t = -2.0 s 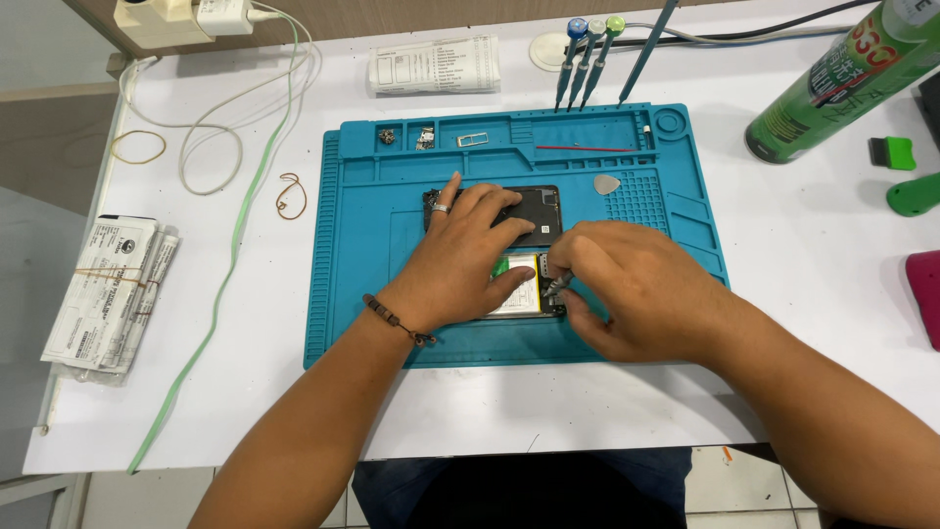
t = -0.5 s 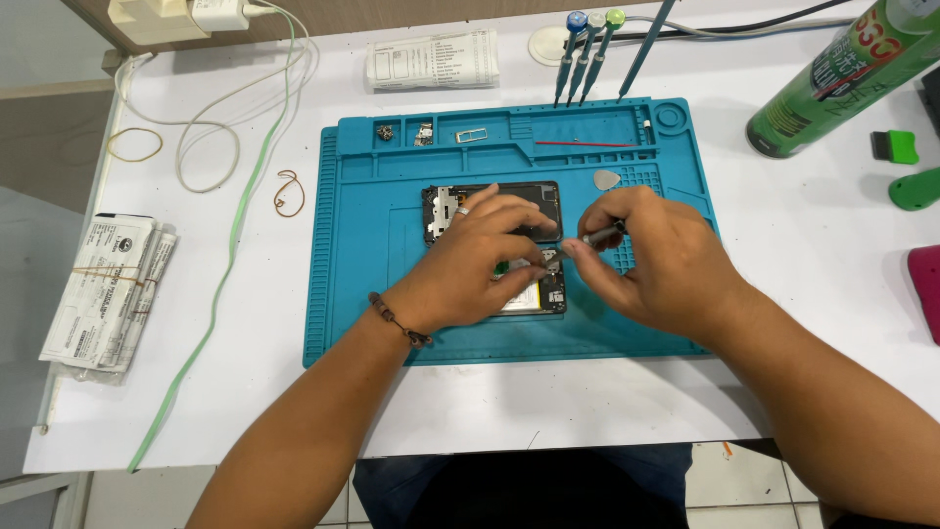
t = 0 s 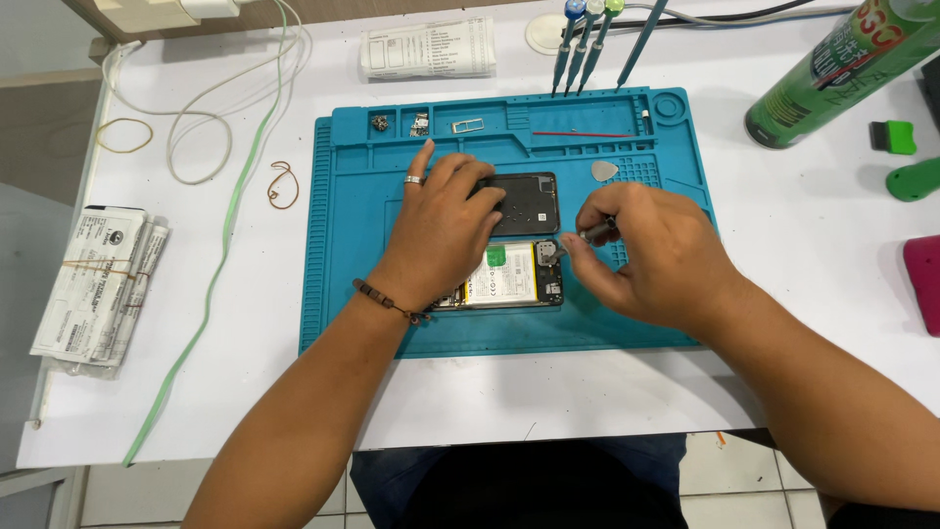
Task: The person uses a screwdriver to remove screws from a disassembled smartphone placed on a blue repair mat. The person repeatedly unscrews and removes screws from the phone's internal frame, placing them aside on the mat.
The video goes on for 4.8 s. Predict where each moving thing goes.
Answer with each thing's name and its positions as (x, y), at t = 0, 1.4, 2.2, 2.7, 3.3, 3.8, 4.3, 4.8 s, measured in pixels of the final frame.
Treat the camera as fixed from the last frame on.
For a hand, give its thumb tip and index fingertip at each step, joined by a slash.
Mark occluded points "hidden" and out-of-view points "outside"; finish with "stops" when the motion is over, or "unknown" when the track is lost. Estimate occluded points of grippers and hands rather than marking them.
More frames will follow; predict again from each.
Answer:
slim metal precision screwdriver: (592, 234) (590, 264) (549, 300) (571, 285) (551, 275) (555, 287) (549, 283) (564, 281)
left hand: (496, 211)/(502, 200) (529, 264)/(525, 219) (530, 265)/(526, 219) (530, 264)/(526, 216) (530, 264)/(525, 190) (533, 265)/(522, 190) (533, 264)/(523, 187) (528, 266)/(518, 182)
right hand: (575, 233)/(588, 224) (566, 267)/(582, 254) (552, 300)/(551, 307) (546, 293)/(572, 278) (553, 307)/(559, 279) (565, 302)/(567, 293) (543, 296)/(562, 287) (546, 301)/(576, 275)

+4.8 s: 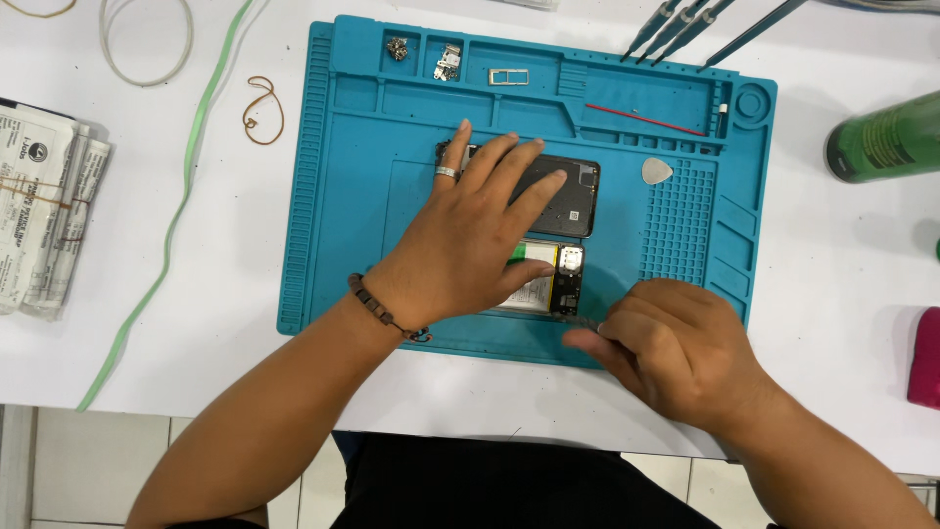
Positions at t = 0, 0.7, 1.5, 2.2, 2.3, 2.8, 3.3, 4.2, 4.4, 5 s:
slim metal precision screwdriver: (595, 328) (587, 327) (588, 320) (597, 324) (592, 324) (593, 322) (599, 316) (649, 300) (639, 304) (619, 309)
left hand: (547, 271)/(561, 177) (543, 272)/(545, 170) (542, 272)/(545, 173) (540, 271)/(543, 174) (541, 271)/(543, 174) (535, 267)/(548, 183) (547, 321)/(559, 296) (530, 211)/(519, 212) (526, 215)/(539, 194) (545, 271)/(548, 205)
right hand: (568, 340)/(613, 331) (580, 337)/(604, 339) (564, 366)/(605, 323) (574, 337)/(615, 334) (583, 331)/(610, 333) (584, 330)/(610, 328) (586, 327)/(616, 318) (632, 303)/(675, 298) (626, 305)/(660, 299) (603, 311)/(631, 302)

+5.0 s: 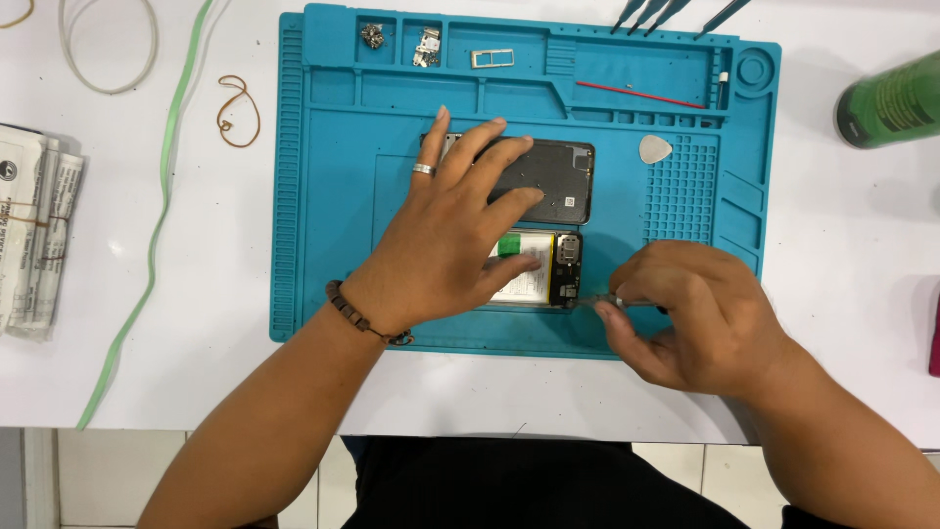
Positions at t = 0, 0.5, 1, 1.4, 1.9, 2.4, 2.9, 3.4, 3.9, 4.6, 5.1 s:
slim metal precision screwdriver: (617, 301) (595, 316) (598, 315) (603, 314) (599, 313) (603, 311) (604, 311) (598, 311) (601, 313) (607, 309) (609, 309)
left hand: (539, 263)/(539, 193) (537, 266)/(535, 190) (534, 266)/(535, 186) (537, 266)/(539, 186) (538, 263)/(537, 188) (506, 221)/(514, 151) (476, 220)/(488, 136) (481, 219)/(493, 139) (515, 243)/(526, 172) (522, 259)/(534, 184) (524, 258)/(536, 186)
right hand: (601, 304)/(629, 293) (607, 333)/(612, 331) (583, 323)/(619, 328) (606, 327)/(618, 328) (603, 323)/(619, 325) (590, 318)/(625, 321) (574, 352)/(620, 312) (583, 342)/(616, 320) (602, 330)/(614, 323) (580, 330)/(628, 306) (577, 345)/(626, 302)

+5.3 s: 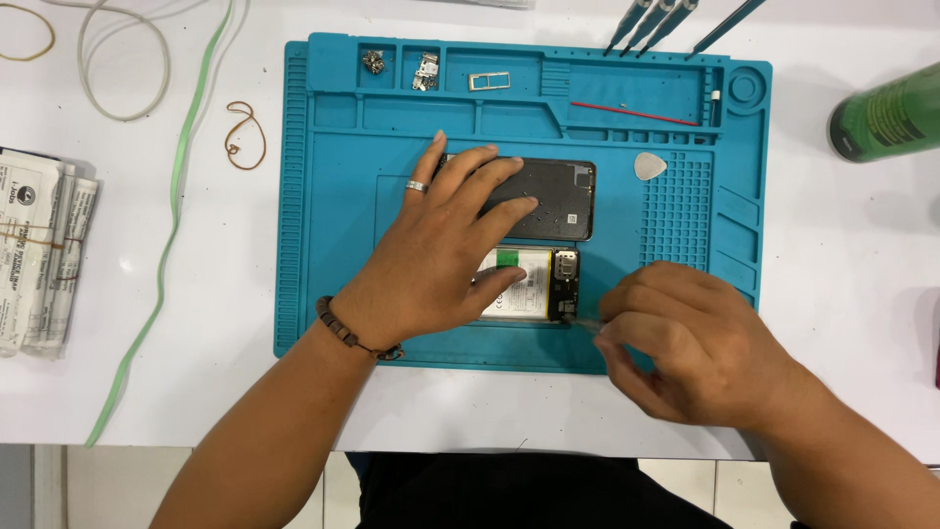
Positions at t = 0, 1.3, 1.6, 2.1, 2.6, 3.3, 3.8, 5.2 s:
slim metal precision screwdriver: (599, 328) (607, 323) (606, 324) (624, 318) (668, 301) (631, 308) (619, 319) (599, 330)
left hand: (523, 273)/(532, 205) (526, 274)/(536, 209) (539, 282)/(550, 231) (557, 327)/(563, 307) (530, 237)/(527, 232) (535, 267)/(534, 200) stops
right hand: (599, 334)/(612, 331) (582, 352)/(630, 318) (614, 340)/(616, 319) (598, 329)/(642, 312) (646, 300)/(703, 290) (610, 305)/(647, 297) (586, 329)/(641, 312) (596, 349)/(613, 343)

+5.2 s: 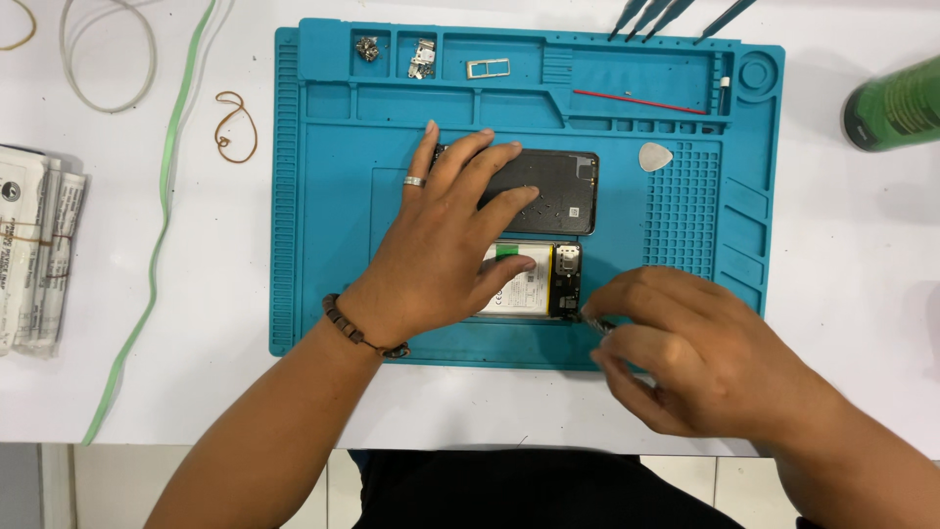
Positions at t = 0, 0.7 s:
right hand: (598, 348)/(616, 343) (579, 362)/(629, 321)

